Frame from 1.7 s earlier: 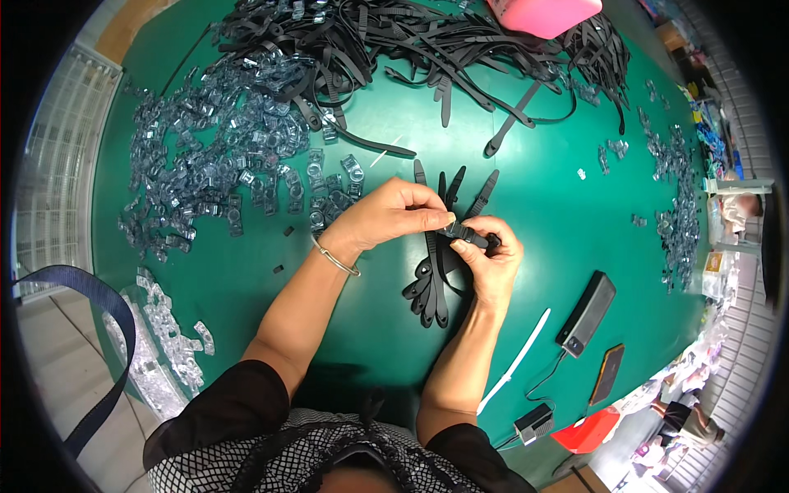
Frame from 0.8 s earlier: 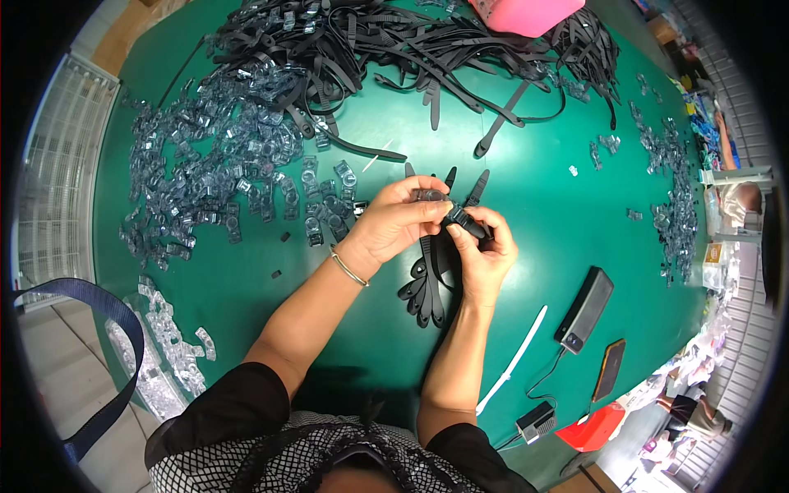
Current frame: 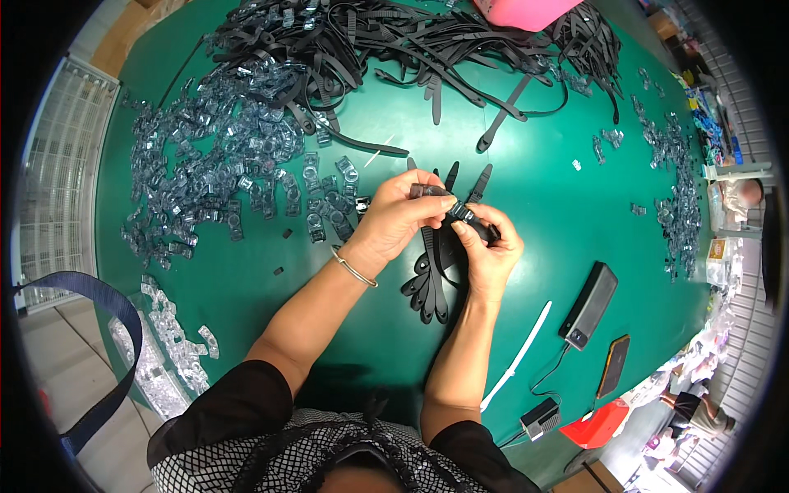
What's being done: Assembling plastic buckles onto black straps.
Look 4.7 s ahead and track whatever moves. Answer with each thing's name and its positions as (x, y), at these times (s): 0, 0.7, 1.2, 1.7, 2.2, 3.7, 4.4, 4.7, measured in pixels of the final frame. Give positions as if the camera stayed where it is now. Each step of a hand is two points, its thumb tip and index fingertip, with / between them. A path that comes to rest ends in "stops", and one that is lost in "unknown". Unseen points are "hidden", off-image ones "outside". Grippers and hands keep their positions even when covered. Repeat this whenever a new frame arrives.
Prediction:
black strap: (478, 226) (481, 217) (478, 210) (464, 218) (469, 222) (464, 229) (452, 236) (457, 241)
translucent gray plastic buckle: (436, 196) (431, 190) (463, 203) (456, 202) (464, 214) hidden hidden hidden
left hand: (445, 197)/(442, 187) (419, 164)/(436, 174) (454, 193)/(454, 211) (443, 186)/(444, 215) (459, 208)/(455, 223) (458, 219)/(454, 218) (460, 241)/(450, 248) (450, 227)/(446, 241)
right hand: (453, 223)/(472, 207) (480, 215)/(475, 195) (481, 211)/(470, 196) (457, 222)/(464, 206) (463, 222)/(470, 208) (447, 233)/(461, 212) (468, 225)/(463, 245) (478, 226)/(466, 243)

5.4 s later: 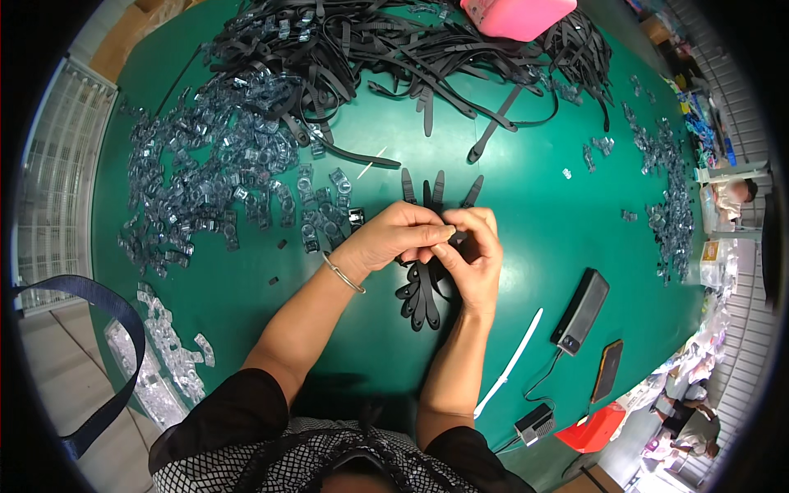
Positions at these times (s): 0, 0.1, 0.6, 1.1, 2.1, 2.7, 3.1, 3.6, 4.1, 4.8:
black strap: (454, 242) (455, 242) (460, 238) (465, 238) (459, 249) (463, 246) (463, 245) (478, 259) (321, 348) (286, 419)
translucent gray plastic buckle: hidden hidden hidden (452, 235) (440, 243) (449, 241) (449, 241) (455, 253) (354, 350) (291, 415)
left hand: (446, 227)/(440, 246) (447, 226)/(441, 246) (443, 231)/(444, 243) (448, 226)/(441, 247) (438, 234)/(434, 249) (440, 238)/(444, 243) (442, 237)/(446, 240) (427, 272)/(443, 242) (249, 361)/(249, 338) (240, 419)/(239, 416)
right hand: (436, 241)/(451, 224) (437, 245)/(449, 225) (446, 241)/(452, 224) (455, 244)/(462, 226) (441, 257)/(452, 233) (443, 256)/(456, 229) (443, 254)/(457, 227) (511, 282)/(526, 258) (458, 368)/(463, 347) (364, 446)/(349, 425)

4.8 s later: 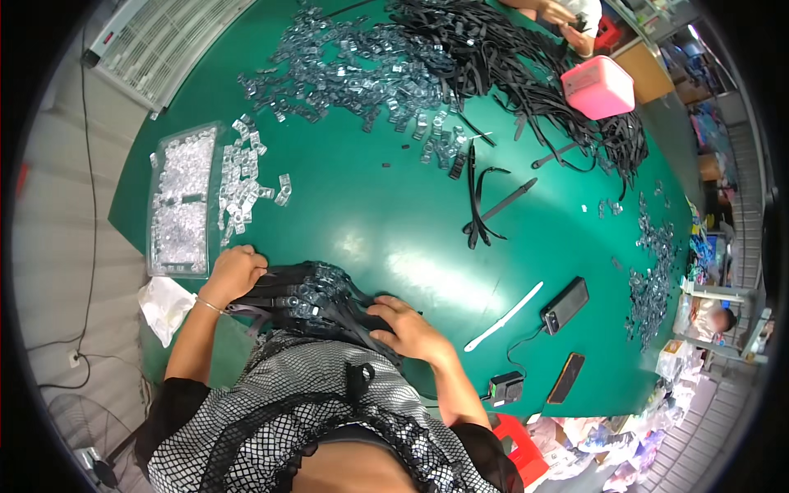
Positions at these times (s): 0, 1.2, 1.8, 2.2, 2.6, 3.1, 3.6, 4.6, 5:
black strap: (477, 203) (515, 228) (485, 246) (475, 248) (468, 248) (485, 252) (415, 290) (413, 309) (421, 304)
translucent gray plastic buckle: hidden hidden hidden (420, 159) (420, 159) (409, 216) (407, 243) (403, 308) (404, 304)
left hand: (259, 272)/(259, 269) (431, 156)/(440, 154) (422, 158)/(421, 154) (414, 167)/(413, 161) (415, 168)/(412, 161) (405, 209)/(406, 222) unknown
right hand: (376, 333)/(373, 308) (515, 227)/(513, 216) (492, 238)/(487, 228) (489, 233)/(474, 226) (484, 233)/(468, 228) (482, 251)/(482, 236) (395, 292)/(404, 274) (426, 314)/(413, 312) (397, 314)/(406, 297)

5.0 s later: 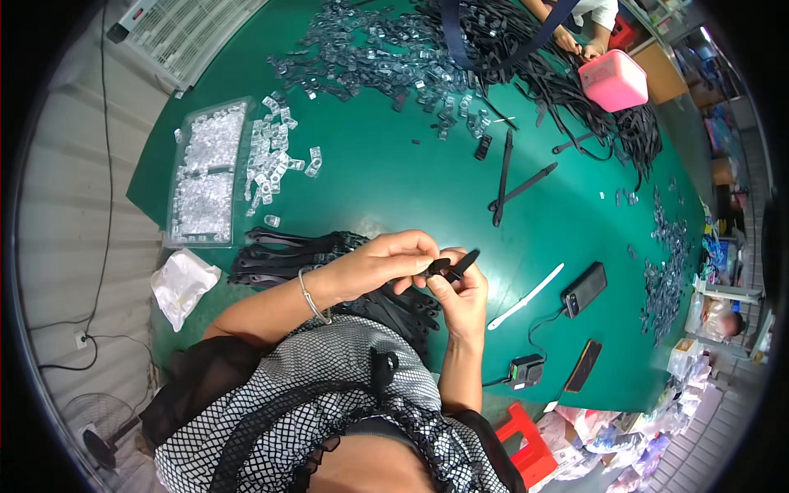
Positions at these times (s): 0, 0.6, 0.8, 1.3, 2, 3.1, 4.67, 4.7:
black strap: (451, 269) (467, 289) (467, 293) (467, 297) (451, 279) (426, 306) stops
translucent gray plastic buckle: (436, 266) (445, 285) (445, 286) (441, 291) hidden hidden (400, 283) (398, 281)
left hand: (426, 260)/(436, 263) (436, 276)/(430, 283) (435, 279)/(429, 286) (432, 286)/(427, 291) (429, 277)/(433, 268) (403, 290)/(392, 298) (396, 277)/(396, 286) (392, 272)/(394, 281)
right hand: (429, 277)/(437, 261) (436, 290)/(444, 273) (435, 293)/(445, 277) (434, 298)/(444, 281) (455, 277)/(460, 266) (424, 315)/(411, 332) (411, 303)/(425, 293) (412, 303)/(426, 292)

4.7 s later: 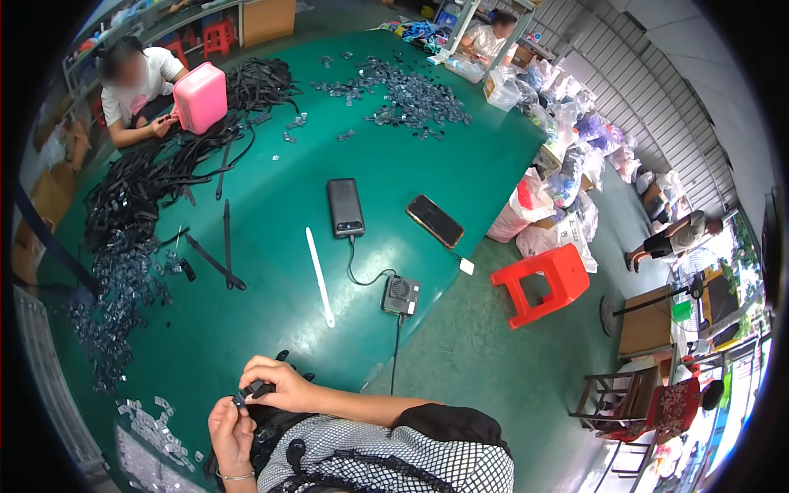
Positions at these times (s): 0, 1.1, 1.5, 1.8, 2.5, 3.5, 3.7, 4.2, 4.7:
black strap: (260, 389) (263, 392) (253, 362) (260, 371) (254, 383) (261, 398) stops
translucent gray plastic buckle: (238, 401) (233, 390) (231, 361) (234, 374) (255, 377) hidden hidden hidden hidden
left hand: (228, 403)/(238, 404) (243, 390)/(241, 397) (220, 364)/(236, 384) (222, 376)/(242, 395) (256, 387)/(255, 387) (245, 390)/(251, 394) (244, 389)/(251, 395) (241, 397)/(248, 405) (242, 401)/(247, 406)
right hand: (250, 401)/(245, 387) (254, 399)/(251, 393) (259, 365)/(256, 358) (261, 373)/(262, 365) (260, 374)/(259, 371) (265, 405)/(257, 397) stops

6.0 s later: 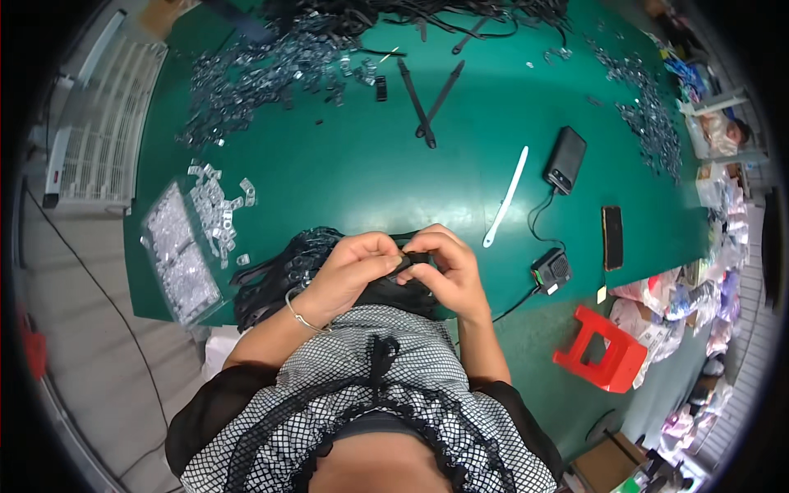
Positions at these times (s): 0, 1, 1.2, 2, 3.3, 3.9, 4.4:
black strap: (414, 260) (390, 276) (385, 289) (394, 283) (347, 268) (323, 260) hidden
translucent gray plastic buckle: (403, 259) hidden hidden hidden (317, 272) (310, 257) hidden
left hand: (394, 259)/(396, 263) (400, 288)/(390, 275) (397, 303)/(389, 299) (386, 279)/(385, 289) (294, 280)/(299, 264) (280, 290)/(258, 266) (258, 290)/(246, 268)
right hand: (411, 268)/(411, 250) (401, 269)/(407, 282) (393, 281)/(398, 300) (379, 295)/(387, 271) (382, 275)/(380, 256) (397, 248)/(399, 239) (406, 87)/(431, 66)

